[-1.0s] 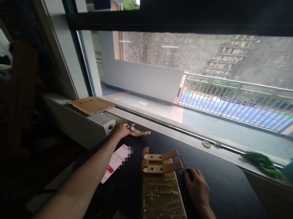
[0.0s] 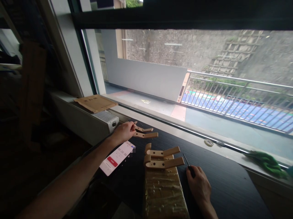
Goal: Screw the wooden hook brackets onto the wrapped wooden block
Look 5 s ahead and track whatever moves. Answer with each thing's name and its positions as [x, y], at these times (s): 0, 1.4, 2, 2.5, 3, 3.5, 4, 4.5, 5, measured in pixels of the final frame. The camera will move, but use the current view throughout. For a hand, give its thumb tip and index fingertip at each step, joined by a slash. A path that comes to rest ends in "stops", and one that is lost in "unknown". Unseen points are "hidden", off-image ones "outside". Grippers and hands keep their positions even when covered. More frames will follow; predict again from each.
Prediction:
wooden hook bracket: [143, 135] [135, 149] [146, 133] [169, 190] [163, 184] [163, 184] [162, 184] [161, 183] [161, 187]
black screwdriver: [189, 167] [190, 168] [190, 168] [190, 173] [188, 174] [185, 171] [196, 185] stops
left hand: [136, 131]/[135, 130] [130, 138]/[132, 139] [137, 124]/[140, 119] [151, 160]/[161, 153] [146, 167]/[152, 161] [147, 180]/[152, 174] [147, 180]/[150, 175] [147, 178]/[150, 174] [145, 183]/[151, 173]
right hand: [190, 169]/[189, 168] [189, 169]/[189, 169] [189, 169]/[189, 168] [192, 175]/[190, 173] [199, 183]/[191, 175] [183, 171]/[181, 179] [181, 170]/[179, 178] [178, 169]/[177, 174] [178, 172]/[177, 178]

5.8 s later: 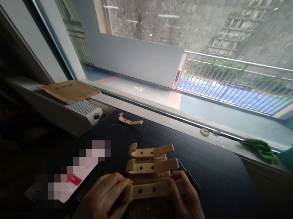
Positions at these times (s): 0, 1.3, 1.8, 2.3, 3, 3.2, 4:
wooden hook bracket: [152, 190] [159, 192] [159, 192] [159, 192] [184, 208] [184, 209] [183, 214]
tape-wrapped wooden block with hooks attached: [151, 201] [161, 212] [174, 217] outside outside stops
right hand: [170, 178]/[169, 185] outside/[181, 210] unknown

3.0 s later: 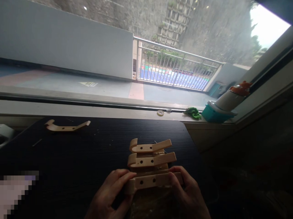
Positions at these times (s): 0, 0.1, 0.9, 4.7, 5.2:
left hand: [132, 190]/[137, 176] [133, 190]/[138, 176] [118, 180]/[119, 164] [125, 197]/[126, 177] [131, 192]/[135, 176]

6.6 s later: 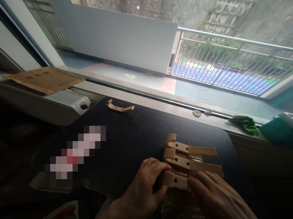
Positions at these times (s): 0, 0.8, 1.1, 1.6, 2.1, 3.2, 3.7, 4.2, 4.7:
wooden hook bracket: [181, 182] [181, 182] [182, 183] [184, 183] [184, 182] [183, 181] [182, 181] [190, 189] [192, 189]
left hand: [161, 186]/[171, 172] [163, 185]/[172, 173] [165, 186]/[172, 173] [164, 184]/[171, 172] [163, 181]/[171, 170] [164, 183]/[171, 170] [165, 183]/[171, 167] [179, 194]/[190, 183] [190, 187]/[197, 181]
right hand: [202, 192]/[194, 196] [203, 192]/[195, 198] [205, 192]/[195, 199] [205, 191]/[202, 200] [201, 182]/[198, 191] [200, 185]/[196, 195] [198, 184]/[192, 193] [199, 192]/[197, 198] [199, 187]/[195, 193]

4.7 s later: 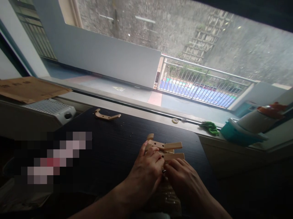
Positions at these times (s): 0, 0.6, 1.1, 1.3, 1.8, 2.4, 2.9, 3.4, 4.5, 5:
wooden hook bracket: [163, 172] [169, 173] [169, 174] [167, 172] [170, 167] [165, 174] [165, 174] [165, 174] [157, 175] [157, 172]
left hand: [162, 170]/[167, 166] [171, 171]/[168, 173] [169, 174]/[165, 174] [168, 172]/[166, 174] [169, 165]/[167, 169] [166, 172]/[165, 177] [167, 172]/[167, 175] [161, 169]/[165, 167] [144, 192]/[151, 171] unknown
right hand: [169, 173]/[166, 176] [174, 170]/[170, 176] [172, 180]/[170, 180] [172, 178]/[171, 180] [174, 169]/[172, 170] [171, 174]/[171, 177] [167, 173]/[164, 175] [168, 174]/[167, 179] [165, 177]/[166, 185] unknown

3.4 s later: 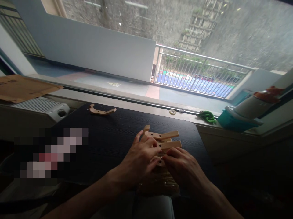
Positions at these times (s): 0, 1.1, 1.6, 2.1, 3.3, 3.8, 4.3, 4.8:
wooden hook bracket: [162, 162] [153, 163] [154, 160] [154, 157] [153, 157] [154, 159] stops
left hand: [157, 158]/[162, 155] [141, 180]/[148, 159] unknown

